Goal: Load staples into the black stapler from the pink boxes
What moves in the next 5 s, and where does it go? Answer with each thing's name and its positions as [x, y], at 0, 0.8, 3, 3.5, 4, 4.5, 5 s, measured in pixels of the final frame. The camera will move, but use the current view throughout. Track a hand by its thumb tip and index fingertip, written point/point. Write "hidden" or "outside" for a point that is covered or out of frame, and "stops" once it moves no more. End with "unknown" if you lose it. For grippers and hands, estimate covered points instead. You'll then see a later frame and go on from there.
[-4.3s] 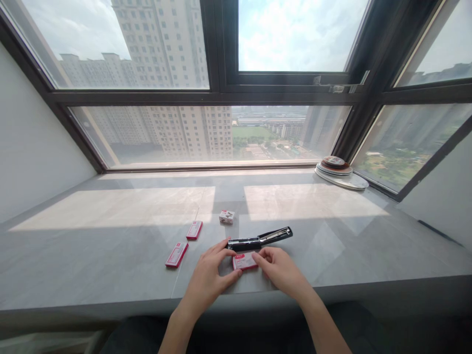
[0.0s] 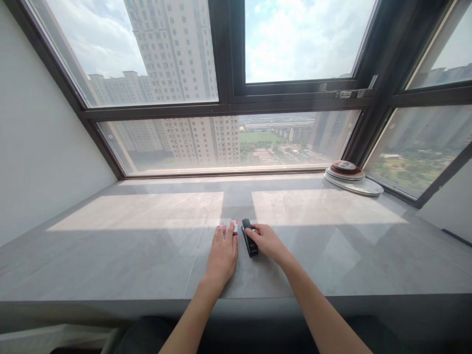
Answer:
black stapler: [249, 238] [190, 240] stops
pink staple box: [223, 229] hidden [177, 233] stops
small white patterned box: [233, 226] [182, 232] stops
left hand: [238, 241]/[239, 225] [176, 241]/[182, 228] [245, 259]/[245, 240] unknown
right hand: [245, 230]/[245, 236] [198, 232]/[202, 227] unknown

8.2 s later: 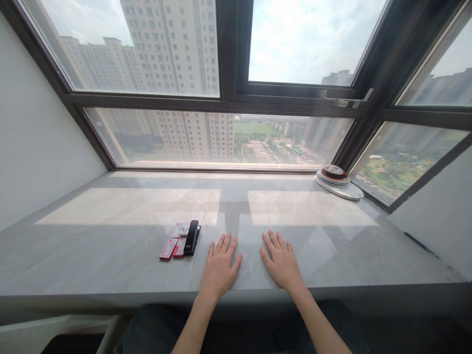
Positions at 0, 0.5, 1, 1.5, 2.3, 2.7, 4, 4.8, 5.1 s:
black stapler: [192, 237] [192, 237] [230, 239] [250, 233] stops
pink staple box: [179, 248] [179, 248] [179, 248] [179, 248] [230, 256] [241, 263] [250, 256] stops
left hand: [240, 256]/[240, 238] [234, 273]/[240, 251] [227, 273]/[231, 262] [235, 255]/[235, 239] [223, 260]/[228, 257] [242, 270]/[239, 259] [239, 263]/[241, 249] [242, 254]/[245, 251] [234, 239]/[231, 232]
right hand: [264, 250]/[264, 234] [198, 240]/[211, 220] [233, 241]/[224, 230] [271, 221]/[266, 218] [248, 259]/[247, 254] [250, 252]/[252, 260] [260, 249]/[259, 251] [258, 258]/[254, 252] [248, 249]/[245, 249]

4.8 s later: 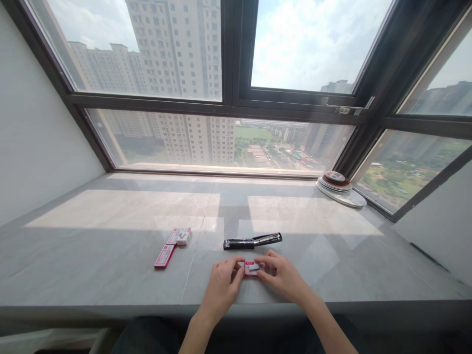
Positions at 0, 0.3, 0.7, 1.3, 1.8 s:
left hand: [242, 266]/[245, 262] [234, 248]/[231, 240] [236, 256]/[235, 249] [234, 250]/[237, 253] [234, 251]/[235, 253]
right hand: [260, 271]/[255, 263] [249, 260]/[246, 260] [240, 248]/[237, 248] [246, 241]/[248, 249] [246, 244]/[246, 251]

